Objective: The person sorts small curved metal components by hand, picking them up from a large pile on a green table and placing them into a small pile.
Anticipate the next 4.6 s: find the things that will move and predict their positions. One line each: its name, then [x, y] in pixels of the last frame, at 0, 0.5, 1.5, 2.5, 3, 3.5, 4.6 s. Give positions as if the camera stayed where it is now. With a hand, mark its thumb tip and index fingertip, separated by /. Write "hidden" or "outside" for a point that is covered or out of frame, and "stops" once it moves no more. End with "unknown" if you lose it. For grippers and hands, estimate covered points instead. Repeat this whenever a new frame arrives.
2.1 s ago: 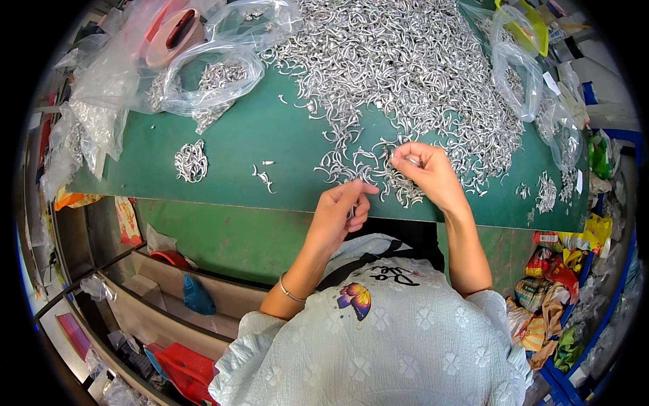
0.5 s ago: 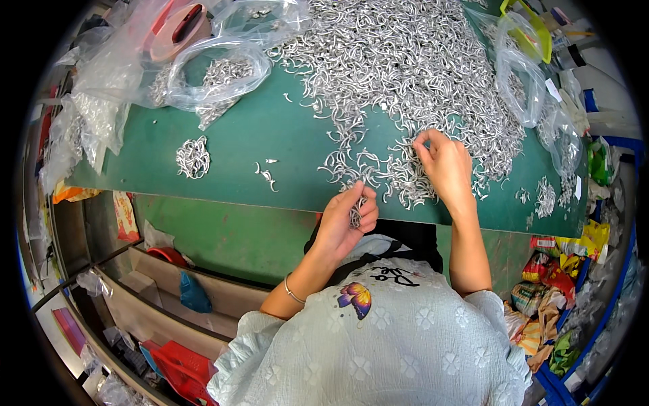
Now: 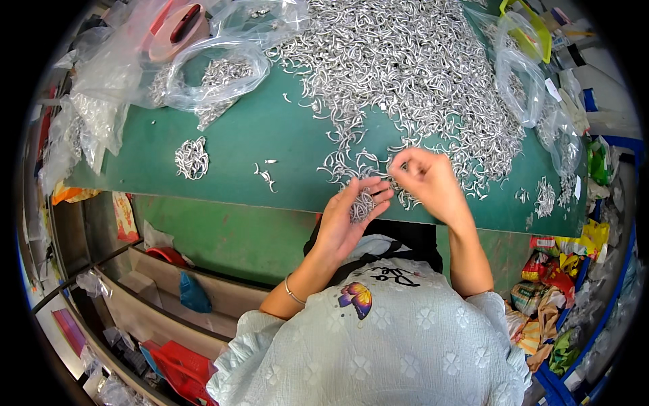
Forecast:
small bunch of curved metal components: [408, 167] [410, 160] [414, 147] [412, 170] [408, 173] [404, 176] [399, 179]
left hand: [357, 175]/[377, 181] [355, 181]/[377, 181] [352, 181]/[363, 196] unknown
right hand: [394, 172]/[396, 171] [400, 152]/[408, 150] [400, 148]/[403, 143] [418, 144]/[392, 147] [390, 147]/[397, 143] [397, 166]/[387, 170] [426, 154]/[386, 152]

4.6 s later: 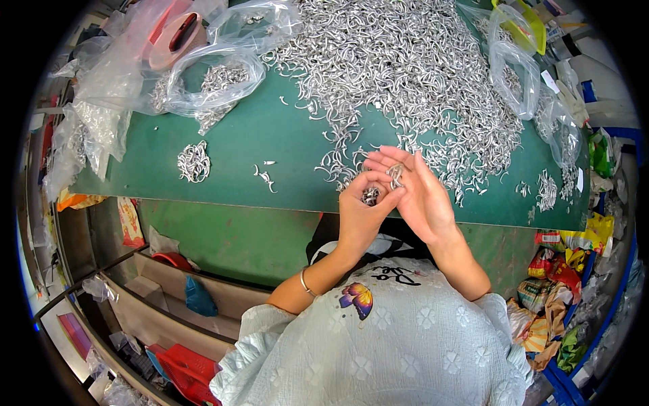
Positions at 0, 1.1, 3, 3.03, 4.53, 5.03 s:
bunch of curved metal components: [370, 196] [324, 207] [337, 211] stops
small bunch of curved metal components: [396, 176] [394, 155] [407, 190] [407, 190] hidden [393, 164]
left hand: [398, 190]/[393, 181] [328, 173]/[339, 175] [364, 199]/[363, 189] [364, 200]/[363, 189] [353, 206]/[352, 191] [337, 184]/[349, 185]
right hand: [421, 150]/[381, 149] [414, 123]/[381, 130] [384, 195]/[386, 184] [384, 196]/[386, 185] [348, 165]/[356, 159] [365, 166]/[365, 160]

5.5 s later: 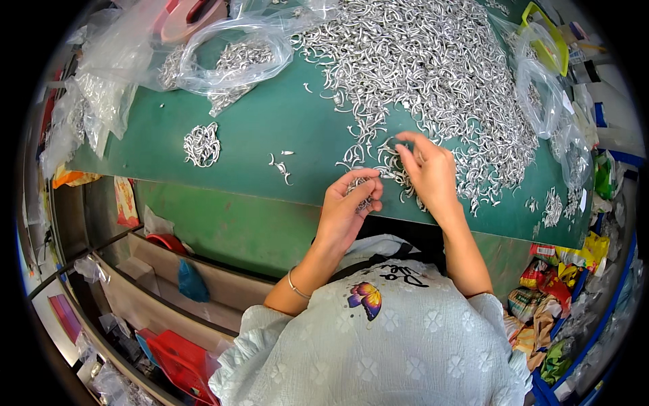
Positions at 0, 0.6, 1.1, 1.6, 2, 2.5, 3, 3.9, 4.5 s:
bunch of curved metal components: [359, 194] [361, 181] [246, 159] hidden hidden hidden hidden hidden hidden
small bunch of curved metal components: [455, 186] [491, 206] [478, 212] [489, 218] hidden hidden hidden hidden hidden
left hand: [372, 181]/[377, 172] [345, 157]/[368, 153] [223, 142]/[240, 136] [192, 120]/[192, 122] [181, 121]/[179, 116] [286, 242]/[284, 237] [295, 264]/[295, 265] [309, 259]/[307, 259] [334, 225]/[340, 218]
right hand: [404, 147]/[404, 142] [506, 192]/[502, 187] [482, 189]/[480, 186] [499, 191]/[497, 196] [562, 202]/[559, 203] [479, 244]/[476, 250] [438, 263]/[435, 263] [444, 260]/[446, 249] [441, 245]/[443, 241]

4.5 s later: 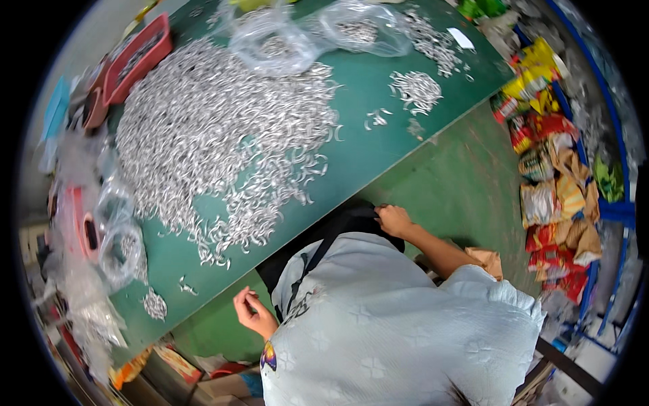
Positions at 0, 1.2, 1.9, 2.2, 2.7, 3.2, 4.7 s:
single curved metal component: hidden hidden [434, 184] [434, 184] [431, 180] [424, 170] [207, 227]
left hand: [249, 294]/[248, 288] [341, 221]/[349, 212] [419, 201]/[424, 192] [416, 198]/[421, 195] [419, 190]/[424, 189] [417, 169]/[419, 166] [211, 230]/[210, 230]
right hand: [378, 220]/[379, 214] [417, 268]/[418, 260] [426, 189]/[426, 190] [420, 167]/[422, 169] [423, 165]/[424, 165] [428, 166]/[426, 167] [253, 196]/[250, 193]

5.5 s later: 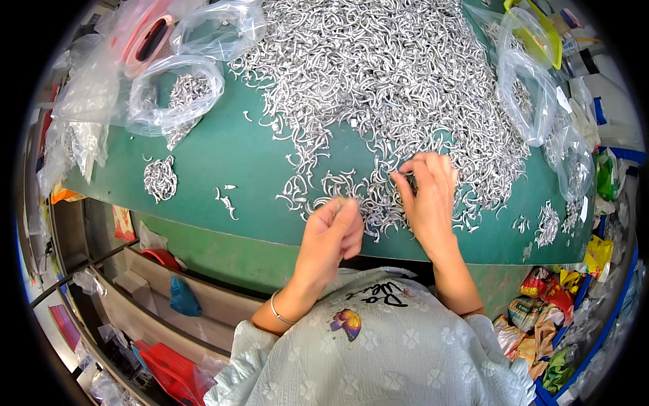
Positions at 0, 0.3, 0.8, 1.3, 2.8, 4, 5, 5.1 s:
left hand: [348, 200]/[353, 223] [339, 206]/[355, 221] [375, 207]/[371, 203] [326, 209]/[346, 227] [337, 200]/[395, 202] [376, 203]/[373, 195] [383, 205]/[383, 203] [371, 198]/[373, 203]
right hand: [403, 176]/[412, 173] [431, 188]/[425, 182] [422, 211]/[426, 203] [405, 211]/[411, 206] [389, 230]/[396, 223] [416, 213]/[420, 205] [448, 200]/[450, 192] [445, 191]/[448, 184]

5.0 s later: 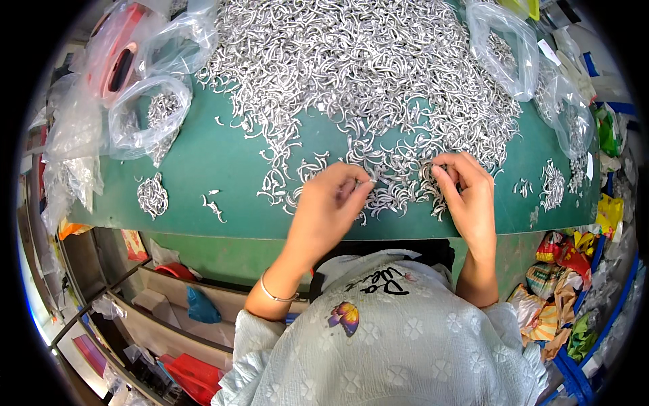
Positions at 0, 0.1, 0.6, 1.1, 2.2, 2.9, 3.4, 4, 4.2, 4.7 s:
handful of curved metal components: hidden hidden [339, 192] [362, 210] [349, 220] [355, 225] [345, 219] [334, 227] [322, 227] [323, 232]
few curved metal components: hidden hidden hidden hidden [426, 175] hidden hidden hidden hidden [401, 152]
left hand: [366, 185]/[365, 183] [350, 178]/[353, 183] [350, 179]/[361, 188] [363, 175]/[379, 199] [347, 193]/[373, 191] [360, 192]/[382, 203] [348, 193]/[369, 198] [336, 202]/[355, 205] [323, 200]/[342, 204] [326, 205]/[343, 207]
right hand: [437, 171]/[438, 162] [433, 162]/[434, 153] [411, 154]/[417, 152] [413, 170]/[420, 166] [400, 166]/[396, 164] [383, 155]/[380, 146] [394, 153]/[394, 150] [375, 162]/[378, 151] [394, 165]/[396, 156] [383, 149]/[387, 149]

